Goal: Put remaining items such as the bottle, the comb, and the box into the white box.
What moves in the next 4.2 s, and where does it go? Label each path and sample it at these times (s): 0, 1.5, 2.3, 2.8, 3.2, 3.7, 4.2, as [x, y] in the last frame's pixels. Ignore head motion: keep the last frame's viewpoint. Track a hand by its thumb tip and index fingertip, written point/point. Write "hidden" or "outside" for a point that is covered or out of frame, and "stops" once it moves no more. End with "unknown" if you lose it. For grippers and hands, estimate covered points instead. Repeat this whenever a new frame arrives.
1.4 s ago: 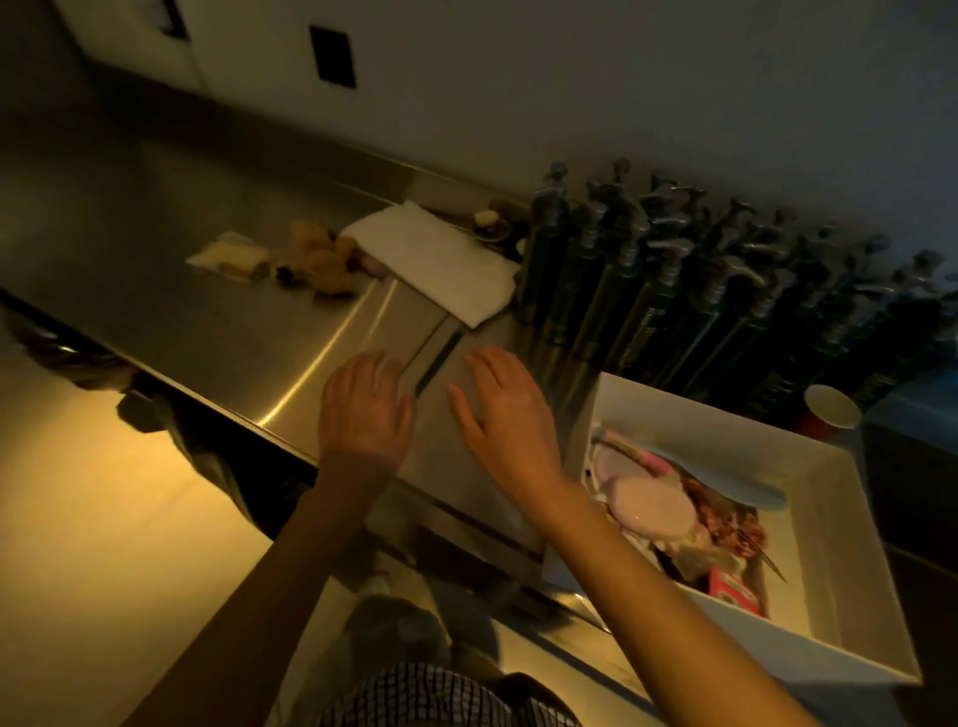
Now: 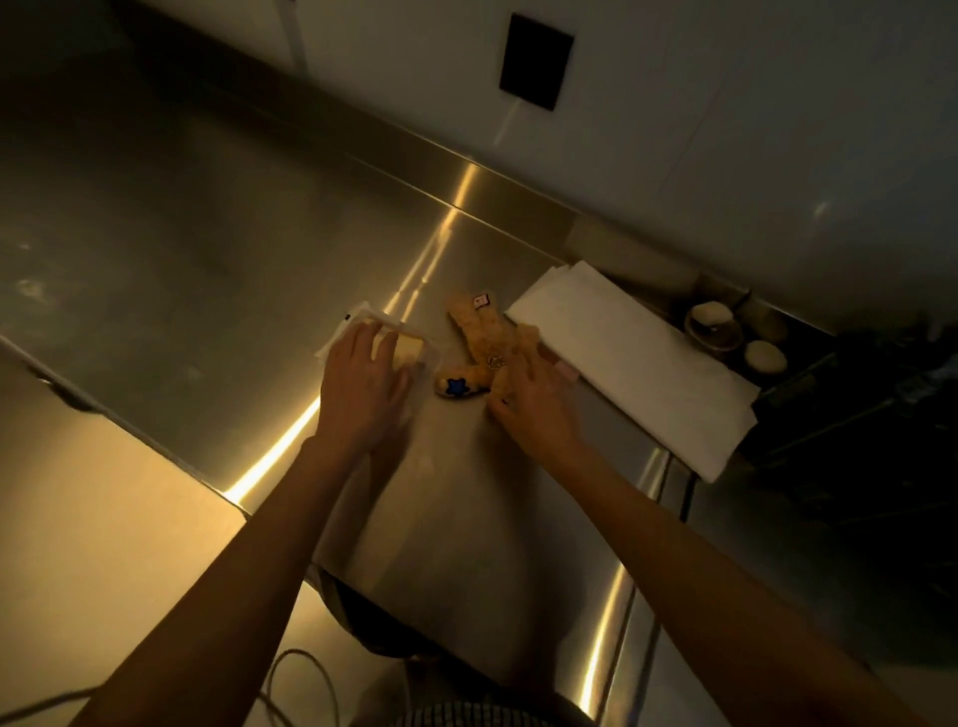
tan teddy bear: [493, 342] [501, 357] [490, 377] [500, 346] [602, 324] [917, 423] outside
clear-wrapped snack packet: [383, 343] [375, 377] [370, 427] [388, 395] [496, 377] [844, 463] outside
left hand: [408, 361]/[390, 341] [401, 413]/[383, 356] [388, 416]/[374, 378] [383, 401]/[375, 381] [472, 389]/[470, 360] [756, 448]/[763, 412] outside
right hand: [486, 395]/[507, 344] [496, 399]/[517, 364] [492, 422]/[508, 386] [499, 411]/[520, 366] [606, 406]/[646, 358] [950, 548]/outside outside

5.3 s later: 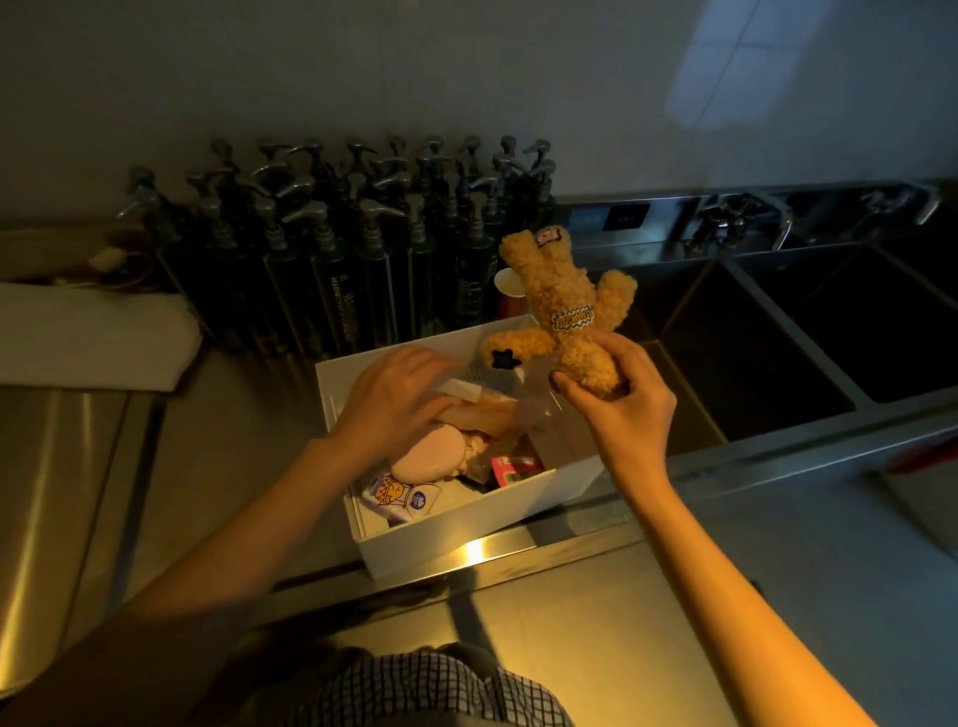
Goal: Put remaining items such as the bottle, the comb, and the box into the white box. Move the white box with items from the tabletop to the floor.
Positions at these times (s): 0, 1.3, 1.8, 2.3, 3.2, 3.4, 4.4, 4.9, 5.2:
tan teddy bear: [567, 307] [470, 371] [478, 385] stops
clear-wrapped snack packet: [479, 408] [465, 453] stops
small pink-brown cosmetic bottle: outside outside outside outside outside outside [124, 244] [428, 293] [435, 333]
left hand: [456, 396]/[454, 368] [371, 373]/[359, 345] [95, 323]/[76, 304] outside outside outside [27, 276]/[29, 249] [315, 341]/[305, 315] [325, 400]/[307, 373]
right hand: [559, 375]/[589, 331] [469, 368]/[480, 328] [177, 272]/[194, 226] outside outside outside [119, 271]/[138, 231] [432, 316]/[443, 282] [447, 356]/[446, 325]

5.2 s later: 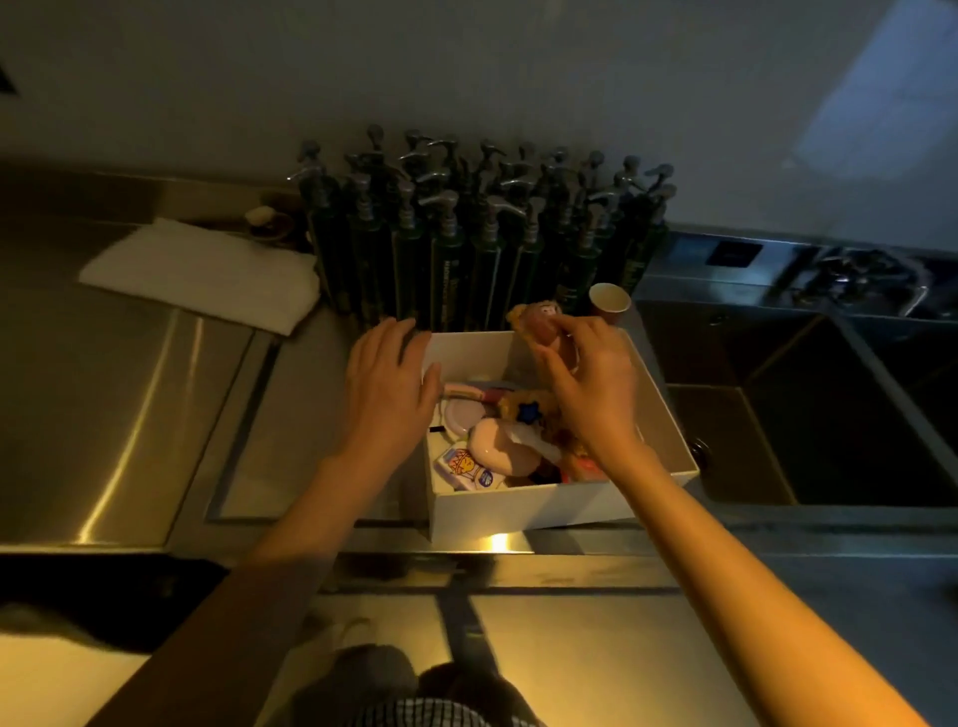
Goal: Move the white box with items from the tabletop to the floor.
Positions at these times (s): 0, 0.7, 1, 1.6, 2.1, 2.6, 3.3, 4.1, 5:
small pink-brown cosmetic bottle: [542, 324] [450, 378] [455, 370] stops
white open box: [551, 438] [551, 438] [551, 438] [551, 438] [540, 432] [532, 441] [568, 492] [577, 527] outside
left hand: [433, 363]/[420, 338] [371, 364]/[355, 344] [395, 344]/[381, 323] [475, 389]/[443, 335] [467, 416]/[450, 362] [455, 420]/[422, 356] [509, 435]/[503, 362] [528, 446]/[553, 374] outside
right hand: [549, 347]/[553, 319] [450, 380]/[448, 367] [472, 348]/[462, 302] [619, 409]/[638, 351] [610, 406]/[628, 352] [599, 424]/[629, 365] [647, 507]/[707, 464] [660, 566]/[744, 549] unknown

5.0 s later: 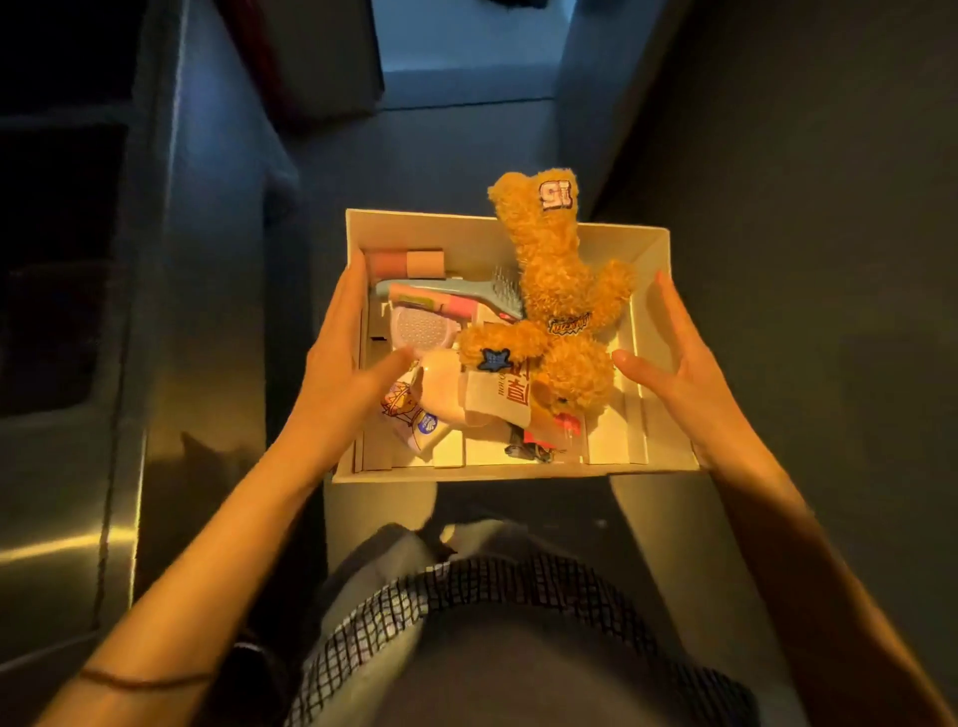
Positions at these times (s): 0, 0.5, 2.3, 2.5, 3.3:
white open box: [512, 352] [720, 326] [666, 308] [663, 315] [666, 318]
left hand: [430, 338]/[381, 250] [673, 266]/[688, 186] [662, 285]/[675, 268] [663, 292]/[676, 276] [663, 294]/[679, 279]
right hand: [609, 343]/[660, 267] [800, 381]/[871, 350] [678, 328]/[707, 332] [675, 335]/[702, 338] [679, 335]/[706, 340]

